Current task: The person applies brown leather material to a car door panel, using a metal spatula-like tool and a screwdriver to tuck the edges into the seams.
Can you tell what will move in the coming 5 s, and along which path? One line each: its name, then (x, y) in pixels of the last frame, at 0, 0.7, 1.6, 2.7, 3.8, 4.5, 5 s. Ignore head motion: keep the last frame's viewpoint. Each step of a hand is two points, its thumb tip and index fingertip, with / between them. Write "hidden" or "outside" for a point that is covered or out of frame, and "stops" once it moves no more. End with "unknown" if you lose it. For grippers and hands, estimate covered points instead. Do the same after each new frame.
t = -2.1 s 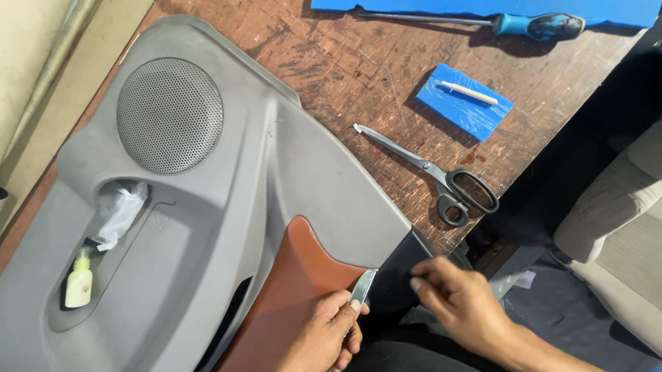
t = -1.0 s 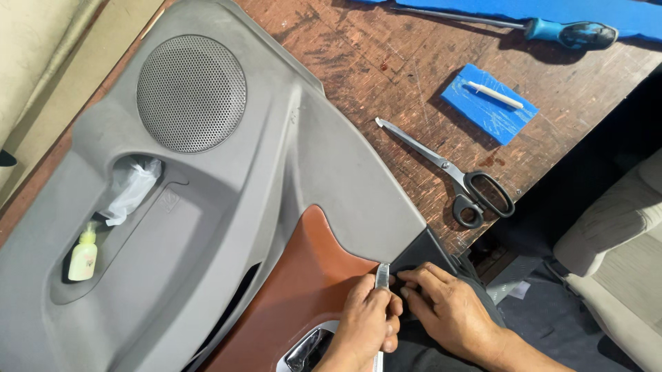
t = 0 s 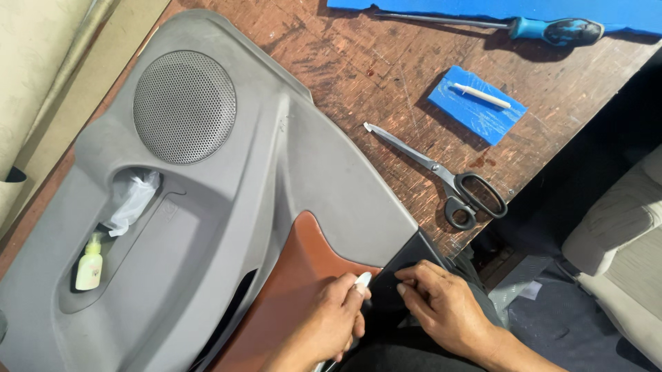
flat metal spatula tool: (351, 304) (360, 292) (307, 293) (354, 307) (371, 313) (375, 309) (379, 306)
left hand: (360, 291)/(365, 302) (363, 277)/(360, 287) (369, 276)/(366, 275) (364, 286)/(372, 299) (376, 268)/(388, 281) (383, 265)/(388, 283) (384, 265)/(389, 285)

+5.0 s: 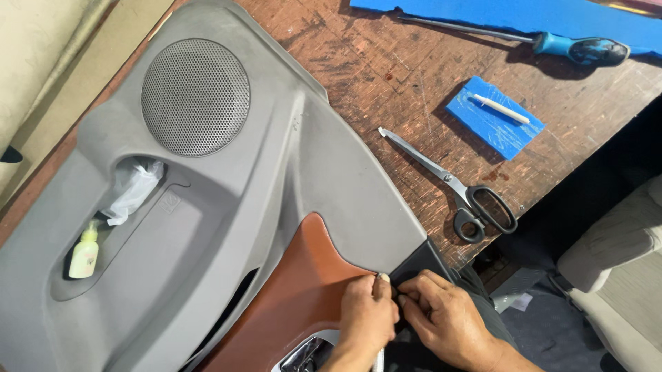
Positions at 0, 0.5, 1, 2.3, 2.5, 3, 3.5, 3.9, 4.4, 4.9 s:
flat metal spatula tool: (381, 320) (361, 329) (320, 327) (336, 184) (363, 187) (335, 246) hidden hidden hidden hidden
large black-handled scissors: (453, 182) (453, 182) (453, 182) (453, 182) (471, 166) (490, 244) (389, 342) (376, 339) (391, 354) (429, 353)
left hand: (387, 278)/(391, 299) (386, 283)/(389, 306) (319, 303)/(328, 317) (331, 156)/(334, 144) (361, 170)/(367, 154) (349, 246)/(357, 237) (387, 352)/(388, 340) (372, 360)/(373, 351) (368, 368)/(366, 363) (385, 366)/(390, 355)
right hand: (404, 305)/(401, 289) (410, 301)/(412, 290) (410, 306)/(405, 290) (526, 180)/(532, 163) (473, 213)/(483, 172) (492, 254)/(500, 239) (450, 355)/(457, 348) (434, 341)/(440, 328) outside/(445, 358) (423, 344)/(433, 303)

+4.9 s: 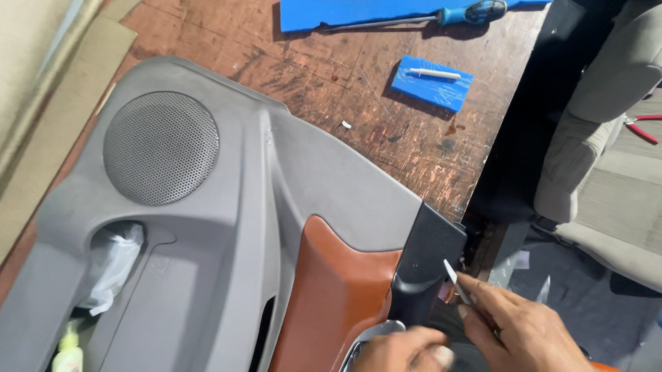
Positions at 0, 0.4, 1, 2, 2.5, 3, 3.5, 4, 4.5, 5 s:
flat metal spatula tool: hidden (371, 320) (370, 323) (372, 310) (373, 304) (376, 296) (370, 336) outside outside outside
large black-handled scissors: (478, 315) (441, 302) (425, 301) (423, 337) (421, 341) (473, 281) (469, 71) outside (402, 17) (402, 17)
left hand: (440, 354)/(438, 345) (389, 304)/(409, 319) (396, 320)/(416, 322) (395, 298)/(411, 296) (389, 293)/(407, 293) (389, 285)/(409, 288) unknown
right hand: (466, 319)/(458, 276) (424, 300)/(424, 262) (412, 292)/(414, 262) (401, 277)/(407, 269) (408, 293)/(412, 269) (459, 254)/(469, 226) (428, 30)/(423, 2) (391, 17)/(368, 13) (471, 264)/(434, 251) (466, 345)/(426, 320)

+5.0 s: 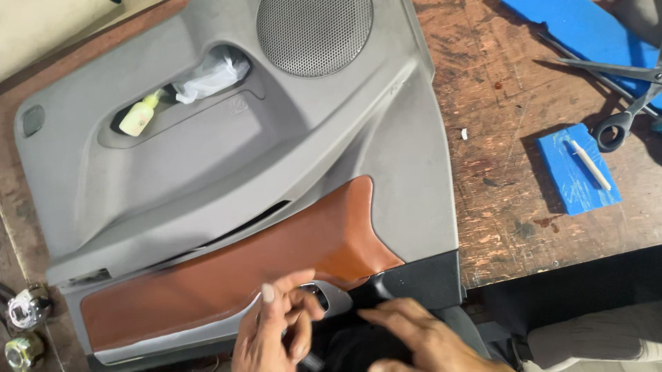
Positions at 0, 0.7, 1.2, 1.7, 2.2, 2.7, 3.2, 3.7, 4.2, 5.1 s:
flat metal spatula tool: (306, 359) (388, 265) (337, 216) (339, 215) (343, 220) (332, 215) (340, 217) (335, 207) (342, 211) (339, 204)
left hand: (258, 288)/(305, 279) (310, 308)/(316, 300) (341, 271)/(340, 270) (350, 268)/(345, 267) (350, 270)/(344, 261) (340, 271)/(338, 263) (343, 278)/(336, 270) (325, 270)/(326, 266) (336, 271)/(328, 263) (328, 273)/(325, 266)
right hand: (385, 363)/(374, 320) (425, 242)/(440, 231) (320, 194)/(320, 190) (324, 220)/(326, 215) (330, 219)/(324, 212) (320, 217)/(319, 211) (329, 224)/(327, 222) (334, 246)/(334, 249) (341, 247)/(344, 251) (335, 245)/(340, 250)

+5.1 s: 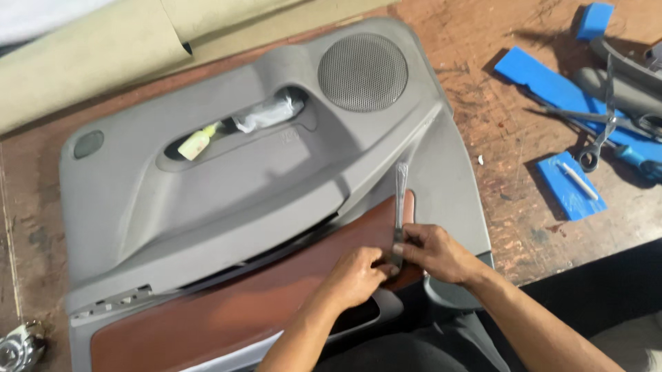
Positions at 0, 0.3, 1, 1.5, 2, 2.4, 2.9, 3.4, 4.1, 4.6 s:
flat metal spatula tool: (399, 214) (405, 220) (402, 227) (400, 227) (406, 223) (410, 224) (401, 227) (412, 226) (403, 226) (396, 222)

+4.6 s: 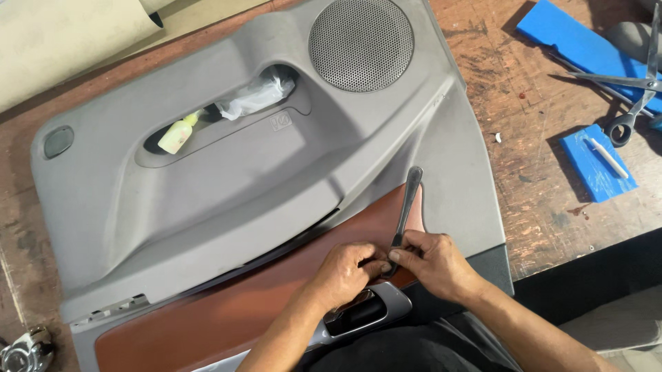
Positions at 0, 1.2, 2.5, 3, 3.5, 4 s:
flat metal spatula tool: (402, 218) (379, 217) (365, 220) (366, 219) (414, 224) (345, 204)
left hand: (390, 267)/(386, 263) (376, 267)/(373, 262) (366, 272)/(363, 266) (369, 275)/(364, 270) (385, 278)/(379, 276) (332, 280)/(332, 271)
right hand: (394, 253)/(403, 261) (377, 253)/(389, 259) (362, 252)/(365, 252) (363, 251)/(367, 250) (400, 255)/(396, 254) (339, 246)/(332, 241)

